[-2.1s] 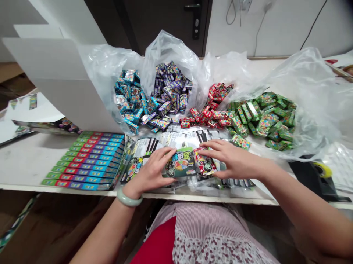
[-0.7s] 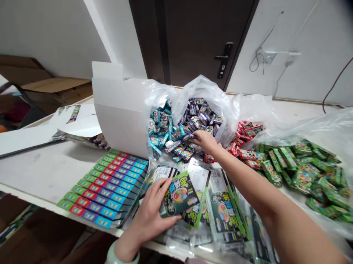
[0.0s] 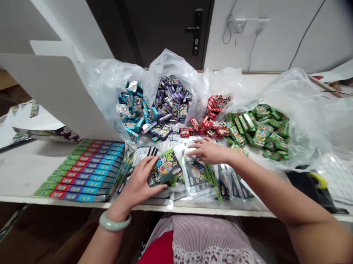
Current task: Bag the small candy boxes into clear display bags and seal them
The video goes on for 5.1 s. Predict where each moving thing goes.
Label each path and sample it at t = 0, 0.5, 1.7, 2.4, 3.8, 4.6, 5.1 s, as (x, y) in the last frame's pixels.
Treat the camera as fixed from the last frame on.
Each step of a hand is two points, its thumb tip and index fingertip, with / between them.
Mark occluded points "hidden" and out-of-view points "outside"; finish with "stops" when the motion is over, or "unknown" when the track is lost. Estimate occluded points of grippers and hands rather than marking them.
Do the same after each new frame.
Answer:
printed clear display bag: (164, 169) (171, 169) (167, 173) (146, 172) (181, 172) (184, 171) (199, 192)
purple candy box: (192, 152) (205, 153) hidden hidden hidden hidden hidden
blue candy box: hidden hidden hidden (154, 128) (206, 166) (197, 164) (199, 166)
left hand: (163, 183)/(159, 157) (167, 180)/(166, 154) (167, 194)/(159, 159) (146, 189)/(134, 160) (175, 188)/(176, 158) (181, 186)/(178, 158) (194, 181)/(189, 166)
right hand: (203, 154)/(191, 154) (207, 166)/(200, 146) (175, 139)/(173, 138) (152, 125)/(153, 127) (211, 176)/(202, 156) (204, 179)/(197, 156) (209, 174)/(205, 164)

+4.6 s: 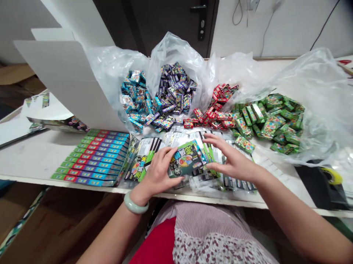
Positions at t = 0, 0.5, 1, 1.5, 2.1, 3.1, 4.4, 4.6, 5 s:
printed clear display bag: (186, 161) (201, 180) (194, 185) (197, 189) (196, 189) (196, 190) (205, 181) (205, 184) (202, 189)
blue candy box: (200, 154) (201, 156) (195, 162) (197, 165) (197, 166) (194, 168) hidden hidden hidden
left hand: (183, 175)/(180, 148) (196, 170)/(192, 155) (187, 178)/(182, 156) (186, 171)/(188, 164) (191, 163)/(190, 163) (190, 172)/(188, 163) (193, 162)/(195, 158) (196, 163)/(196, 159) (197, 166)/(198, 166)
right hand: (206, 169)/(199, 146) (211, 164)/(208, 154) (211, 172)/(213, 158) (210, 170)/(208, 167) (204, 165)/(206, 166) (207, 171)/(206, 173) (298, 179)/(297, 181) (300, 176)/(298, 179) (204, 163)/(206, 165)

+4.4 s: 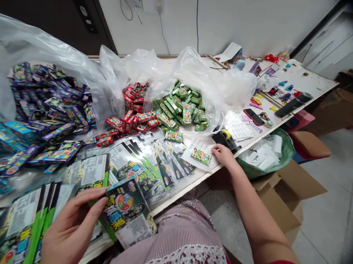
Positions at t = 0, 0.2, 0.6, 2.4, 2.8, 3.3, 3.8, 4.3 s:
printed clear display bag: (127, 213) (128, 216) (112, 235) outside outside hidden hidden outside
left hand: (103, 201)/(102, 195) (107, 199)/(105, 195) (103, 206)/(104, 205) outside unknown
right hand: (213, 150)/(213, 151) (209, 149)/(210, 151) (107, 198)/(110, 200) outside unknown

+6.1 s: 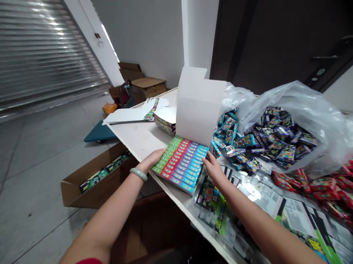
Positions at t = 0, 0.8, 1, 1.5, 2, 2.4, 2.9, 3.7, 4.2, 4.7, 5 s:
candy display carton with lid: (182, 161) (179, 156) (187, 158) (186, 158) (180, 171) (183, 167) (185, 164) (187, 163) stops
left hand: (170, 148)/(171, 154) (167, 147)/(167, 152) (171, 153)/(170, 159) (163, 113)/(166, 121) (161, 183)/(160, 151) (165, 153)/(160, 150) (166, 182)/(166, 170) (163, 185)/(163, 185) (166, 183)/(164, 189) stops
right hand: (203, 157)/(205, 149) (199, 150)/(198, 140) (203, 150)/(202, 141) (205, 114)/(203, 115) (201, 179)/(200, 149) (202, 152)/(201, 146) (207, 183)/(203, 173) (210, 184)/(206, 174) (213, 188)/(208, 174) stops

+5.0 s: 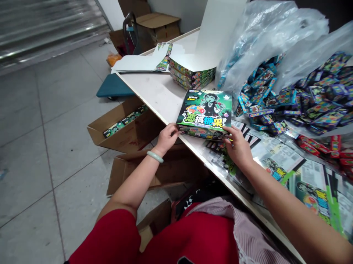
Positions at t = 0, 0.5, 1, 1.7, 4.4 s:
candy display carton with lid: (205, 114) (204, 114) (206, 114) (211, 105) hidden
left hand: (180, 132)/(177, 135) (177, 125)/(174, 119) (180, 120)/(173, 110) (201, 116)/(193, 77) unknown
right hand: (227, 140)/(223, 128) (227, 140)/(221, 129) (222, 141)/(226, 124) (247, 98)/(243, 93) outside

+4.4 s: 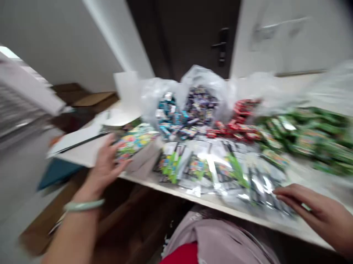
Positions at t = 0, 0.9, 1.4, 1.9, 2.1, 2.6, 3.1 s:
candy display carton with lid: hidden (125, 147) (124, 149) (131, 146) (129, 147) (142, 163) (117, 191)
right hand: (283, 202)/(276, 198) (130, 148)/(133, 143) (135, 146)/(135, 144) (137, 152)/(138, 139) (135, 167)/(128, 146) (157, 140)/(156, 153) unknown

